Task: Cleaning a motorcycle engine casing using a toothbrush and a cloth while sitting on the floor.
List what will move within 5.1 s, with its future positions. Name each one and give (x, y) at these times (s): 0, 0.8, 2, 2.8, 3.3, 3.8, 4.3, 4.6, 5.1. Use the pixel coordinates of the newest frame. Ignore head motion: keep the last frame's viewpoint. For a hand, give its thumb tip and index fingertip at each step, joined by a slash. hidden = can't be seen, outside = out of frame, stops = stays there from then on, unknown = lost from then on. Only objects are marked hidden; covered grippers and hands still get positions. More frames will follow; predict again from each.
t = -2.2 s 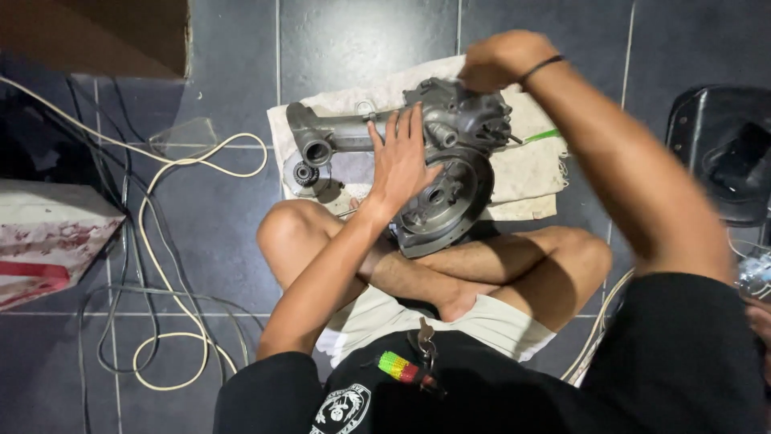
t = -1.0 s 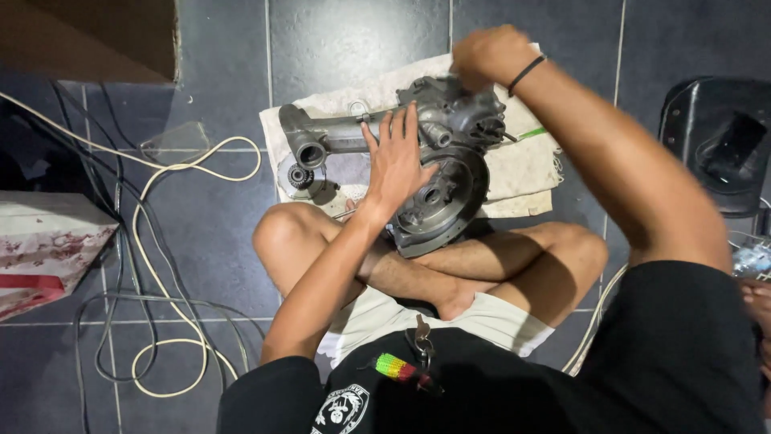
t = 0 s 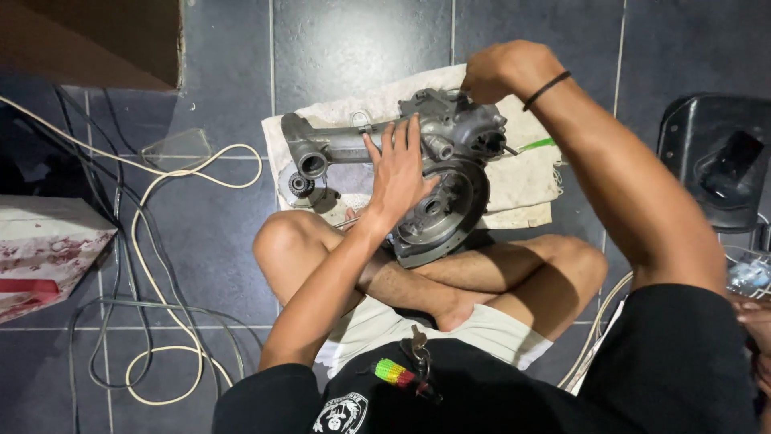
blue and white toothbrush: (459, 93) (473, 102) (491, 134) (474, 111) (468, 108) (460, 102) (448, 100) (467, 107) (474, 109)
left hand: (438, 177)/(412, 116) (434, 174)/(409, 114) (421, 168)/(402, 110) (421, 171)/(400, 111) (423, 171)/(399, 113) (418, 169)/(395, 110) stops
right hand: (488, 88)/(472, 95) (497, 121)/(489, 112) (505, 154)/(488, 135) (484, 113)/(502, 130) (487, 129)/(480, 120) (480, 125)/(470, 113) (466, 121)/(458, 109) (481, 140)/(476, 120) (492, 139)/(483, 125)

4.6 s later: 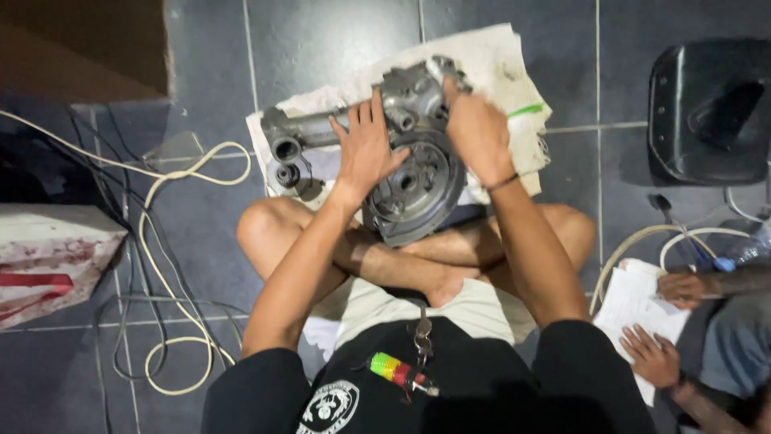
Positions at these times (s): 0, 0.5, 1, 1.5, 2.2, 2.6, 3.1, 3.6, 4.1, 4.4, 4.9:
blue and white toothbrush: (441, 76) (449, 78) (443, 83) (449, 94) (447, 107) (501, 71) (479, 63) (462, 76) (469, 64) (465, 76) (484, 62)
right hand: (458, 108)/(453, 88) (471, 106)/(461, 93) (464, 102)/(449, 95) (469, 110)/(446, 85) (460, 128)/(451, 114) (485, 69)/(494, 76) (451, 80)/(484, 65) (438, 96)/(464, 78) (450, 81)/(478, 59) (447, 85)/(475, 62) (461, 77)/(493, 63)

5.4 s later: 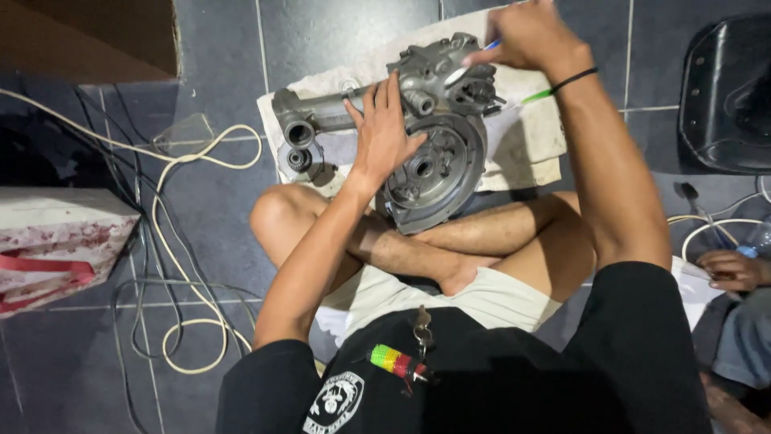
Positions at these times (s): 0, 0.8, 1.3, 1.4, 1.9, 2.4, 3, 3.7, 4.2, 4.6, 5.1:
blue and white toothbrush: (494, 45) (488, 49) (510, 38) (497, 44) (506, 39) (546, 56) (484, 51) (490, 43) (490, 40) (486, 35) (485, 38)
left hand: (426, 136)/(392, 75) (426, 135)/(390, 73) (425, 135)/(389, 74) (425, 134)/(389, 72) (440, 136)/(391, 73) (440, 124)/(389, 69) (441, 132)/(391, 70) stops
right hand: (469, 65)/(499, 44) (466, 74)/(492, 44) (484, 60)/(518, 37) (472, 69)/(504, 41) (475, 63)/(506, 41) (517, 61)/(550, 60) (457, 76)/(486, 52) (463, 67)/(491, 40) (458, 67)/(489, 36) (455, 64)/(485, 29) (454, 64)/(484, 31)

